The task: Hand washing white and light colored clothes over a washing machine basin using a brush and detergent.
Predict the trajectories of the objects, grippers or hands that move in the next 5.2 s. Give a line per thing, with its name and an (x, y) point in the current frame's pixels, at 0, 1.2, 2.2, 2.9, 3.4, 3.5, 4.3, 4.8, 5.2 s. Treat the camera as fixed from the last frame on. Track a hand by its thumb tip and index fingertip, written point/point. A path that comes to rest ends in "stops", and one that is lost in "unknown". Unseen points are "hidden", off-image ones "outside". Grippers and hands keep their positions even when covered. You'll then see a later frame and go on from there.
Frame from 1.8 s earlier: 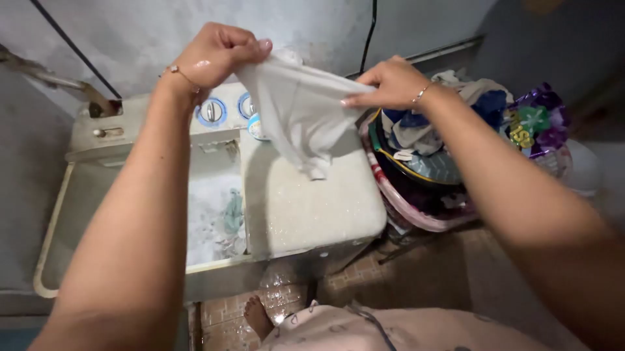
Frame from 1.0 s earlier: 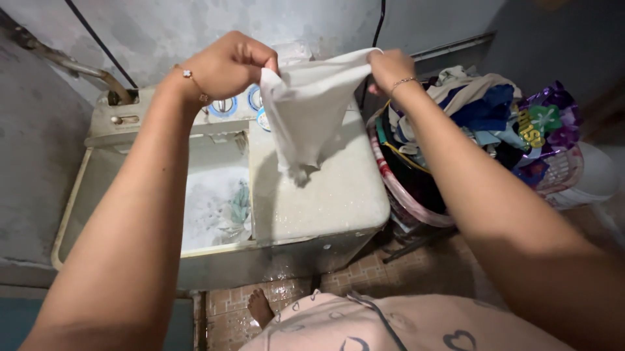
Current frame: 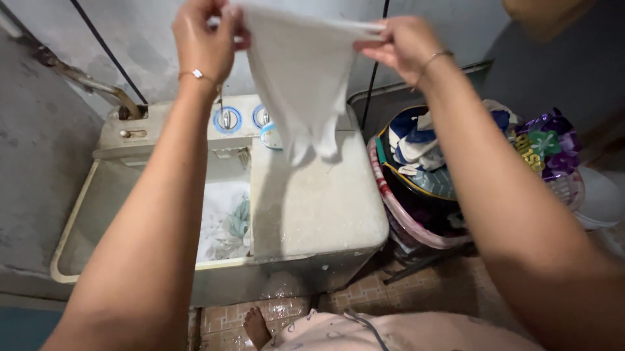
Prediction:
white tank top: (301, 83) (298, 205) stops
white tank top: hidden hidden (146, 235) (143, 168) (193, 187) (215, 181) (298, 185) (295, 185) (295, 181)
light blue tank top: (239, 218) (239, 218) (160, 208) (155, 157) (193, 165) (216, 163) (297, 172) stops
blue and white scrub brush: (270, 137) (270, 137) (270, 137) (270, 137) (270, 137) (270, 137) (258, 117) (240, 104) (245, 108)
left hand: (236, 7)/(232, 11) (228, 227)/(225, 217) (138, 187)/(139, 191) (127, 170)/(115, 146) (189, 172)/(186, 161) (209, 163)/(196, 149) (254, 125)/(251, 106) (239, 119)/(241, 99) (242, 126)/(247, 111)
right hand: (384, 31)/(364, 28) (257, 199)/(253, 192) (161, 217)/(140, 189) (159, 139)/(143, 141) (176, 147)/(183, 157) (209, 143)/(210, 151) (303, 197)/(320, 169) (301, 197)/(317, 169) (298, 190)/(314, 162)

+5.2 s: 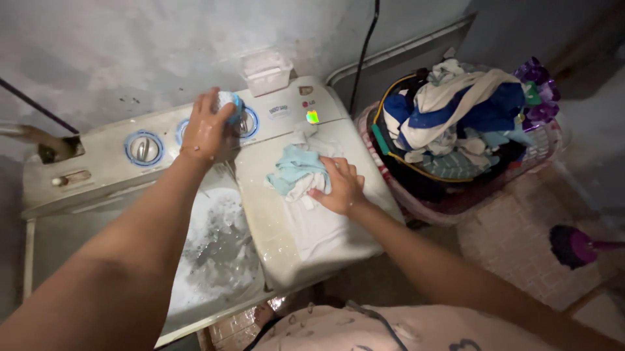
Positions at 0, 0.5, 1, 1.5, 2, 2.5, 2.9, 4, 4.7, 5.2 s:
white tank top: (308, 187) (303, 189) (307, 192) (307, 192) (296, 203) (301, 192) (284, 164) (328, 183) (310, 162) (289, 116)
light blue tank top: (296, 168) (293, 169) (305, 161) (291, 143) (237, 223) (269, 213) (233, 176) (273, 243) (272, 238) (238, 183)
blue and white scrub brush: (228, 107) (220, 113) (215, 115) stops
left hand: (229, 131)/(232, 112) (206, 126)/(224, 100) (293, 179)/(284, 145) (251, 126)/(250, 132) (291, 183)/(292, 163) (282, 167)/(278, 159) (225, 135)/(226, 127) (297, 178)/(294, 172) (265, 180)/(258, 169) (190, 91)/(203, 76)
right hand: (311, 195)/(322, 159) (307, 198)/(315, 162) (307, 168)/(312, 156) (329, 103)/(318, 104) (316, 182)/(314, 166) (293, 142)/(283, 122) (290, 142)/(275, 143) (325, 162)/(319, 159) (333, 137)/(316, 131) (365, 65)/(345, 52)

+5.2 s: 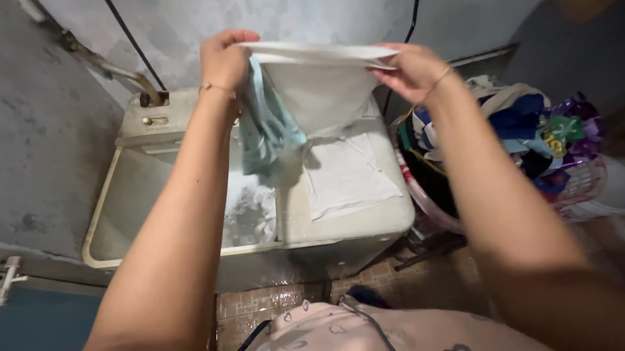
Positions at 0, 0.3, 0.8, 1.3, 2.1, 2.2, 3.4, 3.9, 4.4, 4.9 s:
white tank top: (317, 88) (323, 62) (332, 166) (337, 166) (354, 171) stops
light blue tank top: (266, 132) (262, 97) (279, 221) (264, 198) (290, 70) (301, 65) (329, 154) (325, 150) (331, 122) (334, 58)
left hand: (246, 48)/(258, 39) (244, 25)/(256, 13) (292, 189)/(287, 183) (321, 167)/(309, 154) (281, 19)/(282, 16) (291, 41)/(287, 27) (304, 188)/(303, 186) (308, 161)/(307, 160) (295, 100)/(298, 96) (253, 18)/outside
right hand: (386, 54)/(373, 43) (389, 29)/(389, 20) (378, 194)/(374, 179) (302, 115)/(303, 110) (306, 52)/(304, 53) (319, 34)/(315, 36) (324, 199)/(325, 189) (339, 160)/(335, 150) (366, 123)/(365, 103) (414, 22)/(403, 12)

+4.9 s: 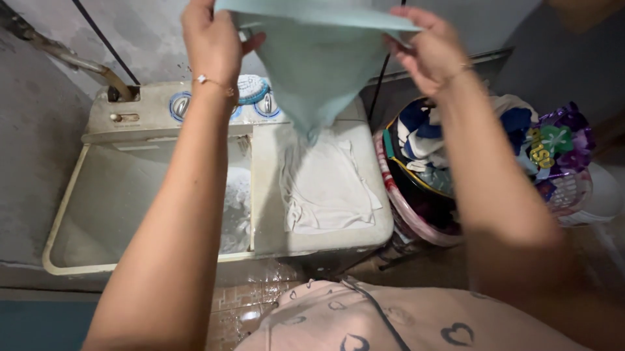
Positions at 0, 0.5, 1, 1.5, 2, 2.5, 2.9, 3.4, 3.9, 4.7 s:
light blue tank top: (317, 60) (320, 174) (323, 182) (318, 172) (319, 179) (321, 174) (323, 177) (333, 164) stops
clear plastic detergent container: (299, 63) (299, 63) (299, 63) (299, 63) (299, 63) (299, 63) (299, 63) (299, 63) (299, 83) (303, 155)
left hand: (226, 17)/outside (291, 204)/(284, 194) (313, 175)/(304, 164) (272, 126)/(272, 125) (278, 109)/(276, 110) (284, 112)/(285, 106) (291, 126)/(297, 120) (309, 156)/(305, 138) (286, 97)/(260, 85) (298, 164)/(297, 138)
right hand: (403, 25)/(392, 14) (370, 213)/(365, 197) (324, 147)/(323, 132) (349, 137)/(356, 132) (325, 120)/(326, 120) (329, 105)/(330, 94) (343, 93)/(345, 93) (314, 136)/(319, 129) (323, 77)/(318, 84) (341, 188)/(346, 163)

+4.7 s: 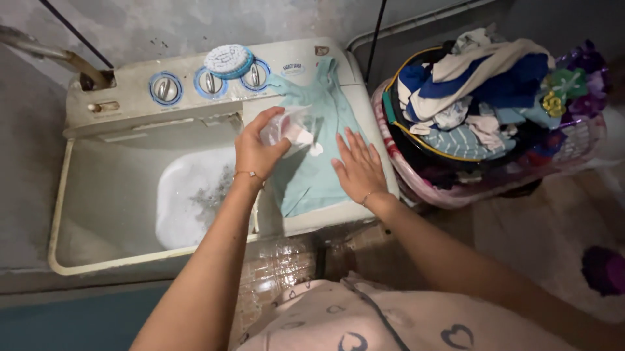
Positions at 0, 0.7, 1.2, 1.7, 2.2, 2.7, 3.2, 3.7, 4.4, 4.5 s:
blue and white scrub brush: (229, 60) (229, 60) (229, 60) (248, 67) (272, 147) (342, 178) (281, 124) (333, 177) (326, 146) (280, 114)
clear plastic detergent container: (290, 130) (294, 32) (295, 20) (294, 30) stops
left hand: (286, 141)/(281, 111) (270, 33)/(270, 34) (274, 10)/(272, 24) (247, 80)/(250, 50) (278, 156)/(258, 143) (340, 180)/(345, 154) (299, 134)/(300, 115) (329, 201)/(328, 172) (341, 162)/(338, 138) (307, 132)/(307, 110)
right hand: (335, 162)/(340, 135) (299, 166)/(301, 135) (302, 162)/(303, 129) (296, 166)/(297, 132) (338, 199)/(328, 195) (353, 203)/(350, 193) (356, 207)/(348, 198) (352, 200)/(346, 192) (362, 193)/(360, 182) (365, 198)/(361, 187)

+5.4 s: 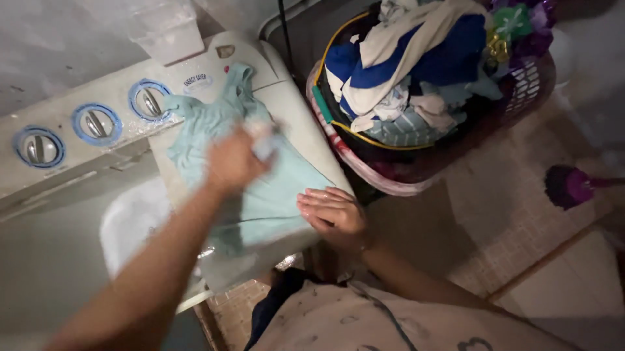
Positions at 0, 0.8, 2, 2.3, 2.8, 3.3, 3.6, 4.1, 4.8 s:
light blue tank top: (252, 175) (252, 175) (261, 198) (253, 200) (276, 197) (273, 196) (274, 205) (221, 110) (249, 176)
blue and white scrub brush: (259, 141) (194, 137) (215, 162) (192, 151) (187, 110) (151, 107) (198, 121) (34, 57) (151, 179)
left hand: (276, 160)/(271, 126) (215, 151)/(196, 119) (209, 164)/(192, 146) (217, 158)/(194, 131) (206, 132)/(215, 121) (178, 129)/(180, 121) (210, 149)/(228, 126) (90, 88)/(85, 74) (167, 186)/(155, 166)
right hand: (307, 214)/(303, 209) (297, 228)/(292, 208) (285, 208)/(299, 216) (288, 210)/(297, 215) (346, 190)/(353, 176) (348, 193)/(362, 181) (330, 174)/(335, 175) (265, 48)/(269, 40) (319, 231)/(306, 231)

